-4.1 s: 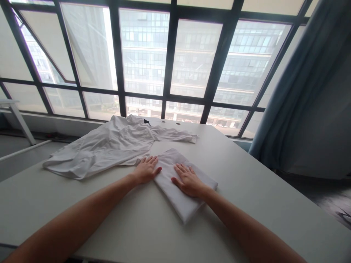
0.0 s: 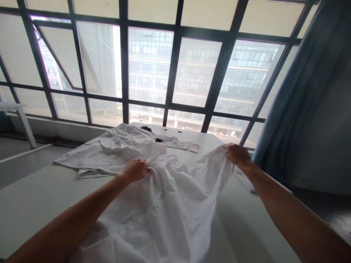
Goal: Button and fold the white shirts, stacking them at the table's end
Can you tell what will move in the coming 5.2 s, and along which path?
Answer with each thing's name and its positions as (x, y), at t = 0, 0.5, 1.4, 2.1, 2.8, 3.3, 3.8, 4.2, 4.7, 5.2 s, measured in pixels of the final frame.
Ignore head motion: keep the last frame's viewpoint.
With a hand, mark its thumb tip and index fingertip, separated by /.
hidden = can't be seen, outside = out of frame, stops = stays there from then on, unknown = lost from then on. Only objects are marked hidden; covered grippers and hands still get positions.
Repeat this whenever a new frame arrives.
white button-up shirt: (165, 205) (167, 201) (171, 206) (171, 208) (170, 206) (172, 199) (172, 201) (171, 195) (172, 196) (172, 199)
left hand: (152, 170)/(149, 171) (163, 176)/(156, 180) (144, 165)/(145, 155) (161, 179)/(163, 169) (168, 175)/(166, 174) (173, 171)/(166, 173) (174, 170)/(168, 175) (174, 169)/(169, 174) (177, 167)/(169, 174) (175, 167)/(170, 170)

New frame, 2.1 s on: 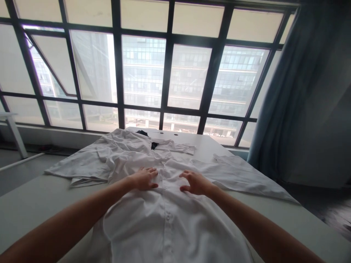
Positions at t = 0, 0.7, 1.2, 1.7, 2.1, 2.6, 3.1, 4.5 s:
white button-up shirt: (167, 213) (167, 211) (168, 205) (168, 206) (168, 201) (168, 202) (168, 205) (168, 214)
left hand: (157, 184)/(159, 174) (164, 179)/(162, 179) (168, 175)/(162, 178) (170, 174)/(164, 180) (170, 173)/(165, 178) (172, 170)/(165, 178) (170, 171)/(166, 174) (167, 178)/(166, 180)
right hand: (181, 189)/(180, 182) (164, 180)/(169, 182) (166, 178)/(169, 180) (167, 175)/(168, 177) (166, 176)/(168, 178) (168, 176)/(168, 178) (167, 172)/(169, 176) (168, 179)/(166, 181)

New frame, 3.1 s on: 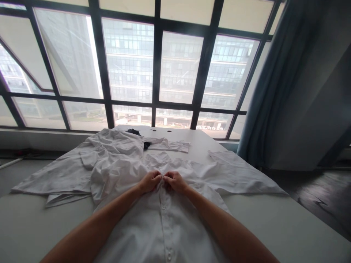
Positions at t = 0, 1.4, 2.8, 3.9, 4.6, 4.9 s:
white button-up shirt: (165, 214) (165, 224) (164, 226) (163, 194) stops
left hand: (165, 176)/(161, 180) (162, 184)/(161, 186) (162, 179)/(161, 181) (147, 160)/(151, 160) (152, 157)/(150, 153) (150, 156)/(150, 150)
right hand: (161, 177)/(163, 181) (163, 184)/(161, 187) (163, 181)/(163, 185) (166, 163)/(163, 161) (169, 161)/(172, 155) (170, 157)/(171, 159)

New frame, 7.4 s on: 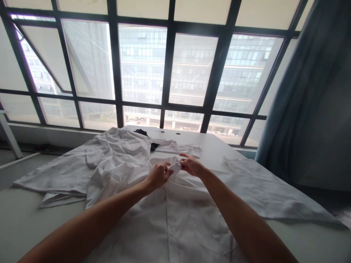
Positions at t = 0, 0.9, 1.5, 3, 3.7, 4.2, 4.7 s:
left hand: (172, 171)/(172, 169) (169, 175)/(175, 172) (175, 174)/(172, 179) (172, 167)/(171, 169) (157, 157)/(154, 161) (157, 154)/(150, 157) (136, 167)/(131, 167)
right hand: (179, 163)/(178, 154) (183, 162)/(179, 162) (178, 161)/(178, 158) (177, 167)/(180, 168) (181, 163)/(183, 166) (184, 154)/(188, 159) (201, 174)/(202, 173)

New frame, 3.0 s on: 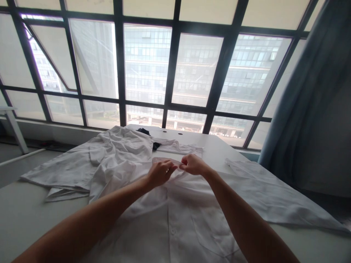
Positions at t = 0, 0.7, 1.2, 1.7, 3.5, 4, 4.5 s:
white button-up shirt: (172, 215) (171, 212) (171, 209) (171, 208) (185, 212) (185, 206) (188, 214)
left hand: (175, 167)/(173, 169) (160, 156)/(157, 160) (160, 153)/(153, 156) (139, 165)/(134, 165) outside/(141, 230) unknown
right hand: (179, 167)/(183, 168) (184, 163)/(186, 166) (186, 154)/(190, 159) (203, 175)/(204, 174) (207, 191)/(209, 181) stops

